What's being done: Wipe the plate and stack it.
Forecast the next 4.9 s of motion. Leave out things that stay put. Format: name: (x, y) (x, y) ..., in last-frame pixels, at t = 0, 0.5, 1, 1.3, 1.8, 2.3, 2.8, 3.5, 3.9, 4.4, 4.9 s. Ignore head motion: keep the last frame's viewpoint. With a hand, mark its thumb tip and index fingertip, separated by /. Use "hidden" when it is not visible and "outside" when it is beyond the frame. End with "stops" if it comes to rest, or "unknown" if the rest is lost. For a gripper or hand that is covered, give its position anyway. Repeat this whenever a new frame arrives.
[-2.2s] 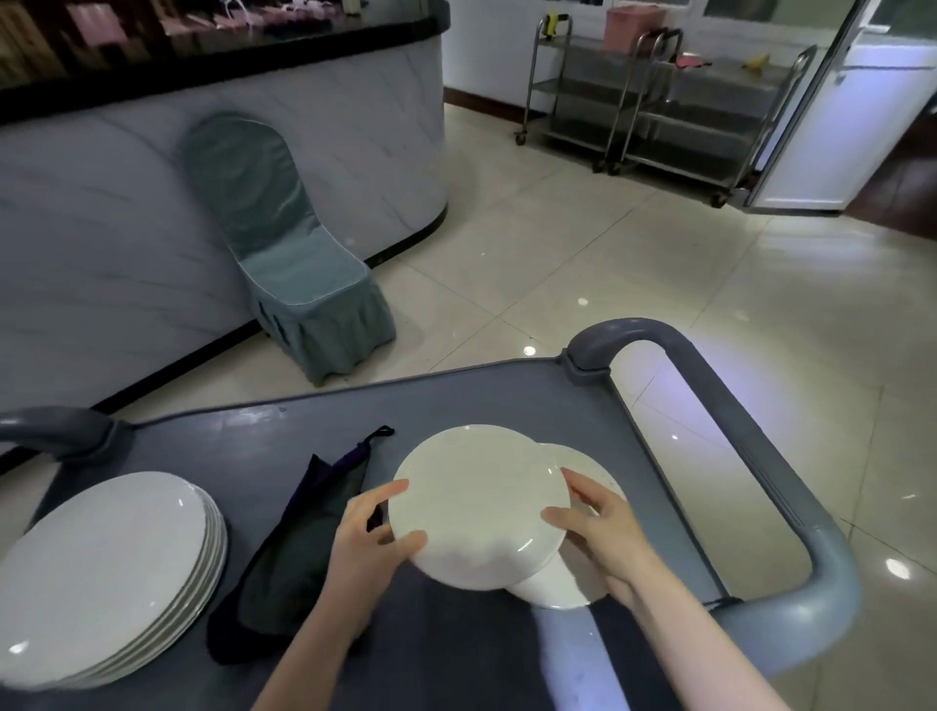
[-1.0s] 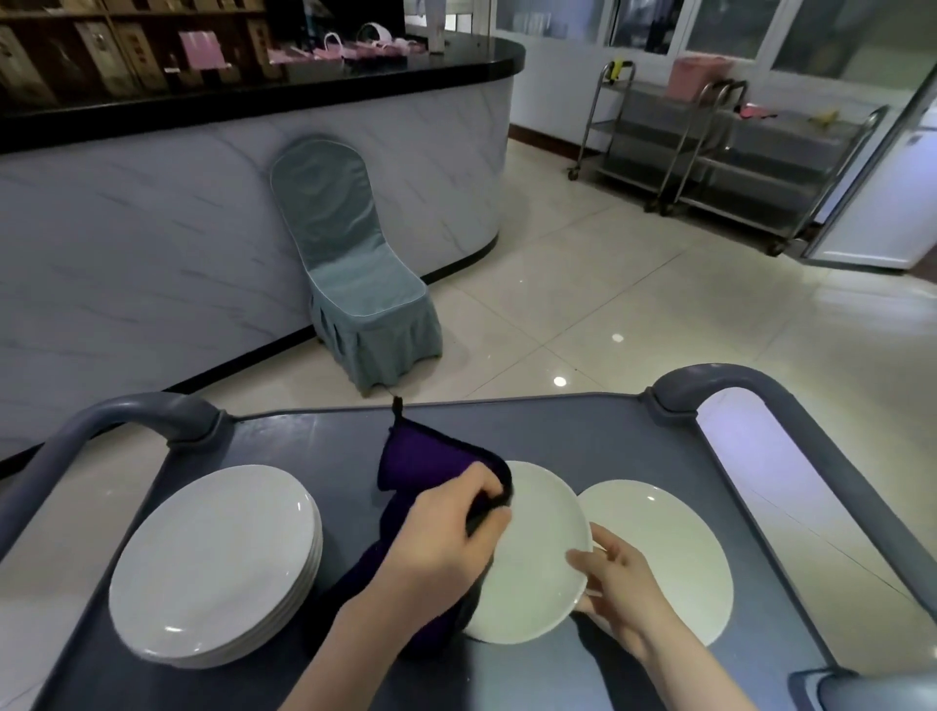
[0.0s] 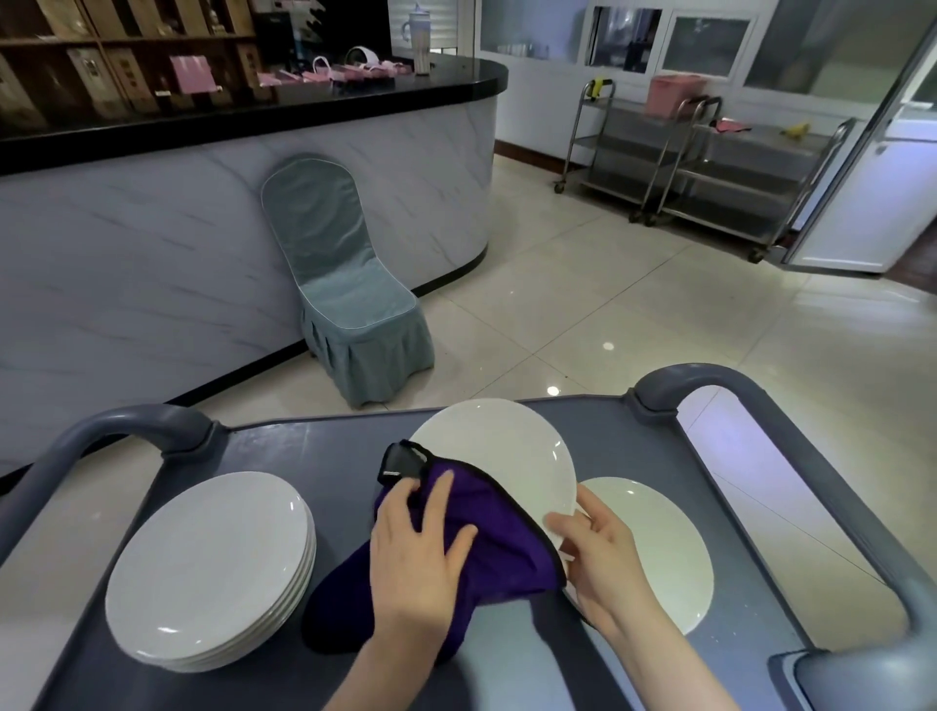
white round plate: (490, 484) (485, 500) (466, 514) (499, 482) (483, 494) (469, 481) (510, 525) (489, 544) (489, 535) (486, 486) (489, 495)
purple and gray cloth: (436, 554) (413, 548) (419, 529) (400, 558) (409, 538) (425, 524) (414, 528) (398, 554) (395, 548) (390, 543) (387, 543)
left hand: (476, 545)/(456, 487) (473, 509)/(477, 453) (486, 511)/(498, 453) (461, 577)/(476, 521) (465, 496)/(467, 437) (505, 521)/(514, 454) (488, 464)/(474, 456) (456, 477)/(444, 484) (443, 472)/(439, 477) (405, 450)/(418, 451) (404, 451)/(423, 453)
right hand: (542, 525)/(536, 485) (537, 526)/(526, 482) (520, 540)/(502, 497) (553, 508)/(540, 466) (535, 515)/(521, 471) (528, 521)/(508, 479) (533, 484)/(495, 455) (521, 487)/(490, 468) (526, 482)/(494, 462) (559, 481)/(548, 445) (536, 434)/(518, 424)

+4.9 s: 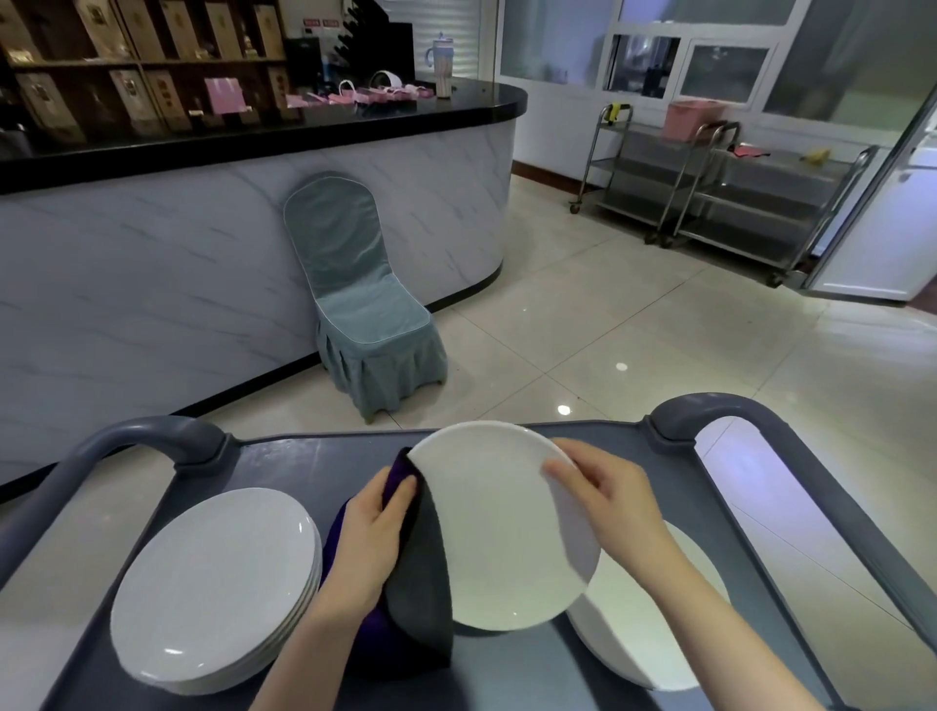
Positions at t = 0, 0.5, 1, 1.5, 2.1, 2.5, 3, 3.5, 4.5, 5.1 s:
white round plate: (501, 525) (497, 530) (493, 543) (487, 554) (491, 565) (490, 538) (488, 504) (487, 589) (493, 553) (433, 498)
purple and gray cloth: (395, 572) (385, 581) (392, 576) (391, 579) (389, 589) (390, 595) (396, 577) (387, 581) (387, 586) (371, 591)
left hand: (415, 475)/(435, 478) (416, 482)/(429, 485) (422, 482)/(432, 489) (441, 490)/(447, 496) (439, 502)/(444, 504) (405, 520)/(416, 525) (404, 481)/(421, 479) (460, 516)/(464, 518) (417, 493)/(428, 502) (355, 486)/(373, 496)
right hand: (550, 463)/(533, 452) (543, 464)/(525, 451) (533, 476)/(516, 467) (509, 492)/(498, 468) (511, 500)/(495, 493) (547, 482)/(530, 469) (551, 462)/(538, 450) (484, 517)/(487, 512) (506, 461)/(523, 491) (487, 589)/(480, 512)

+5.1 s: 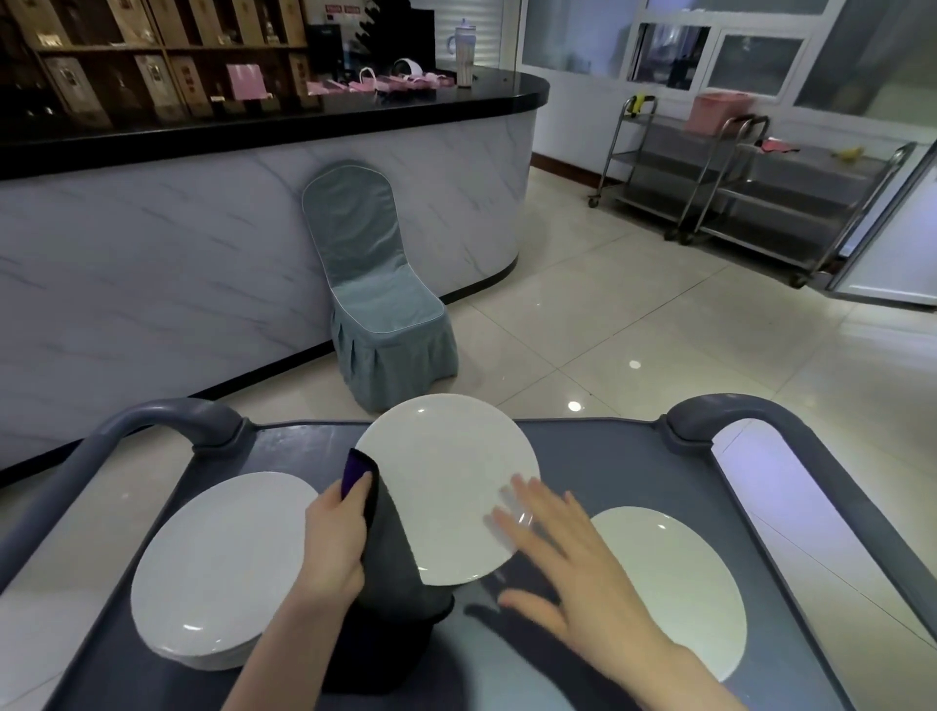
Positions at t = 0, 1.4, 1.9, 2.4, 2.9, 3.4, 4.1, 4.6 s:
white round plate: (447, 490) (513, 537) (524, 553) (508, 534) (513, 486) (501, 442) (516, 529) (528, 544)
purple and gray cloth: (384, 579) (405, 543) (413, 521) (408, 517) (407, 563) (418, 557) (435, 535) (418, 573)
left hand: (370, 474)/(387, 486) (483, 477)/(484, 420) (491, 500)/(507, 441) (487, 481)/(491, 417) (492, 566)/(485, 496) (521, 572)/(514, 485) (502, 458)/(516, 407) (503, 585)/(529, 524)
right hand: (499, 583)/(495, 506) (515, 485)/(487, 486) (568, 477)/(537, 479) (553, 471)/(527, 463) (579, 442)/(572, 412) (575, 417)/(573, 381) (540, 481)/(527, 436) (595, 492)/(584, 463)

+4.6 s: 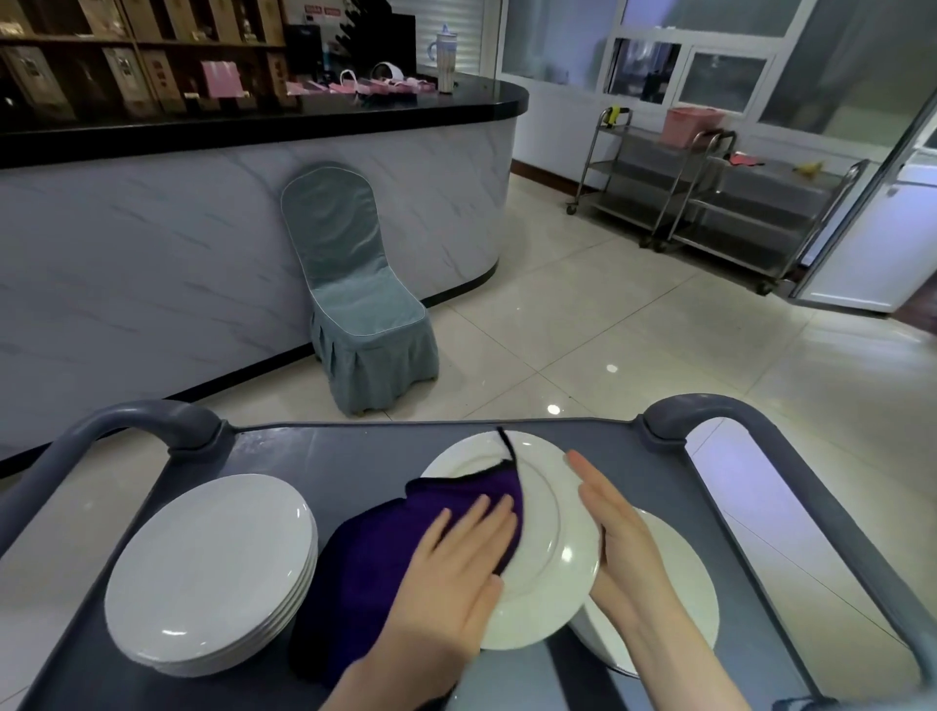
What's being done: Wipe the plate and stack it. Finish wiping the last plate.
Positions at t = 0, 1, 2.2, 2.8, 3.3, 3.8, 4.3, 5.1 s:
white round plate: (512, 538) (521, 511) (338, 519) (233, 560) (219, 565) (207, 566) stops
white round plate: (643, 592) (643, 592) (643, 592) (643, 592) (643, 592) (643, 592) (643, 592) (613, 586)
purple and gray cloth: (403, 572) (406, 576) (378, 597) stops
left hand: (488, 580)/(512, 520) (514, 583)/(527, 520) (260, 537)/(256, 490) (128, 584)/(128, 542) (111, 591)/(103, 551) (226, 547)/(231, 521) (559, 567)/(555, 545) (552, 594)/(544, 549)
right hand: (576, 487)/(566, 460) (588, 469)/(577, 443) (401, 511)/(395, 468) (312, 535)/(297, 496) (299, 531)/(289, 494) (336, 534)/(336, 504) (630, 592)/(641, 539) (683, 615)/(678, 577)

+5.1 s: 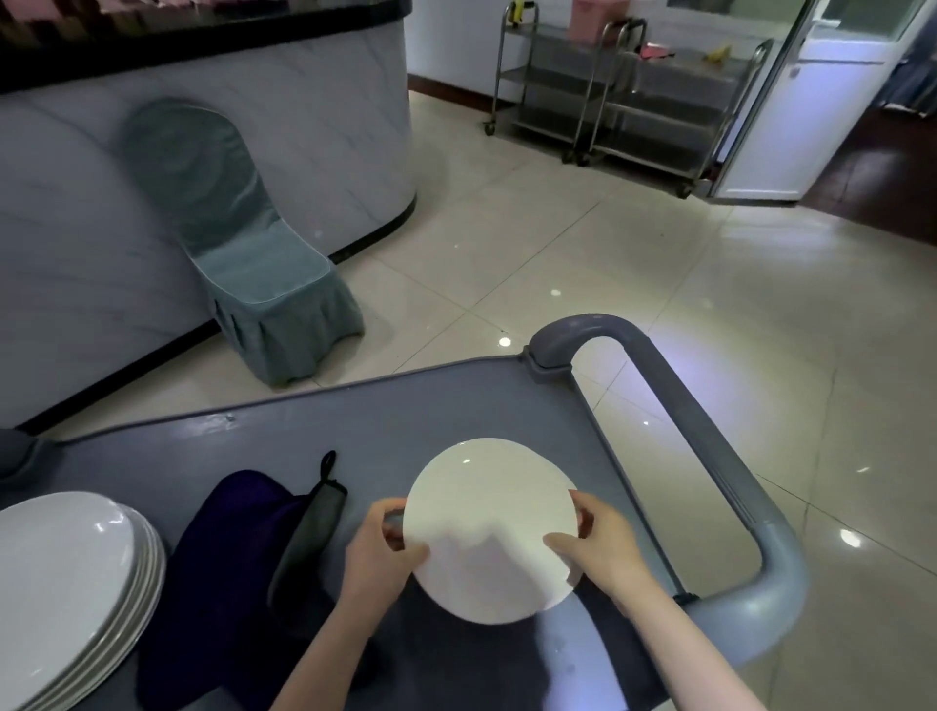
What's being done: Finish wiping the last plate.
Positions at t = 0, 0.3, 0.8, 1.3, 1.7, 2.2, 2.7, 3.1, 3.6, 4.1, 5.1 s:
white round plate: (492, 529) (410, 526) (377, 513) (383, 519) (364, 515) (331, 498) (333, 489) (311, 504) (301, 516) (302, 506) (305, 559)
purple and gray cloth: (242, 586) (242, 586) (249, 598) (282, 586) (239, 563) (288, 568) (258, 582) (254, 556) (241, 573) (268, 567) (185, 610)
left hand: (421, 554)/(411, 510) (322, 539)/(322, 516) (283, 556)/(275, 509) (271, 516)/(258, 505) (272, 467)/(274, 453) (319, 602)/(364, 552) (298, 561)/(324, 503) (309, 504)/(317, 433) (310, 519)/(327, 450) (340, 540)/(352, 469) (251, 487)/(251, 486)
right hand: (553, 546)/(549, 509) (468, 515)/(463, 477) (427, 498)/(421, 466) (432, 502)/(427, 467) (410, 504)/(407, 464) (381, 496)/(374, 462) (388, 481)/(383, 441) (360, 500)/(357, 456) (347, 517)/(345, 467) (351, 516)/(343, 463) (355, 488)/(307, 462)

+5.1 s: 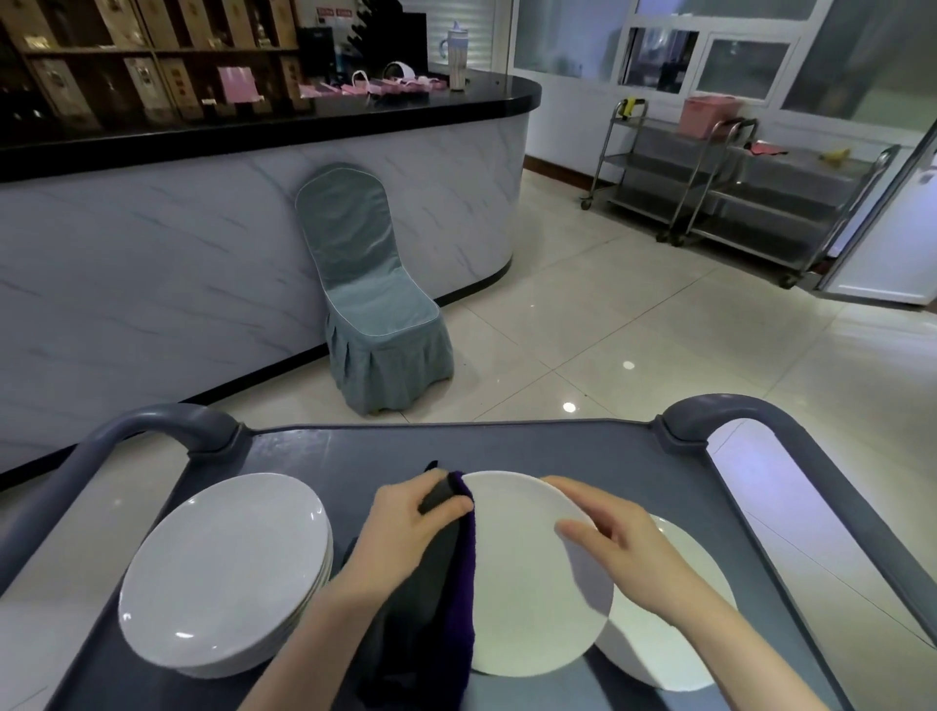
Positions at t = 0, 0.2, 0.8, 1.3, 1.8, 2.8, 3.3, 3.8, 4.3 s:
white round plate: (512, 573) (510, 574) (505, 575) (505, 547) (527, 542) (509, 518) (508, 571) (505, 564) (504, 555)
left hand: (468, 499)/(469, 498) (487, 500)/(487, 500) (481, 494)/(481, 499) (440, 478)/(443, 501) (440, 491)/(446, 512) (429, 481)/(447, 491) (468, 483)/(471, 490) (456, 480)/(456, 487) (434, 483)/(439, 489)
right hand: (562, 518)/(530, 486) (530, 512)/(494, 481) (526, 507)/(491, 477) (559, 519)/(550, 482) (575, 470)/(557, 465) (572, 452)/(559, 465) (504, 488)/(522, 510) (518, 475)/(542, 512) (536, 472)/(552, 505)

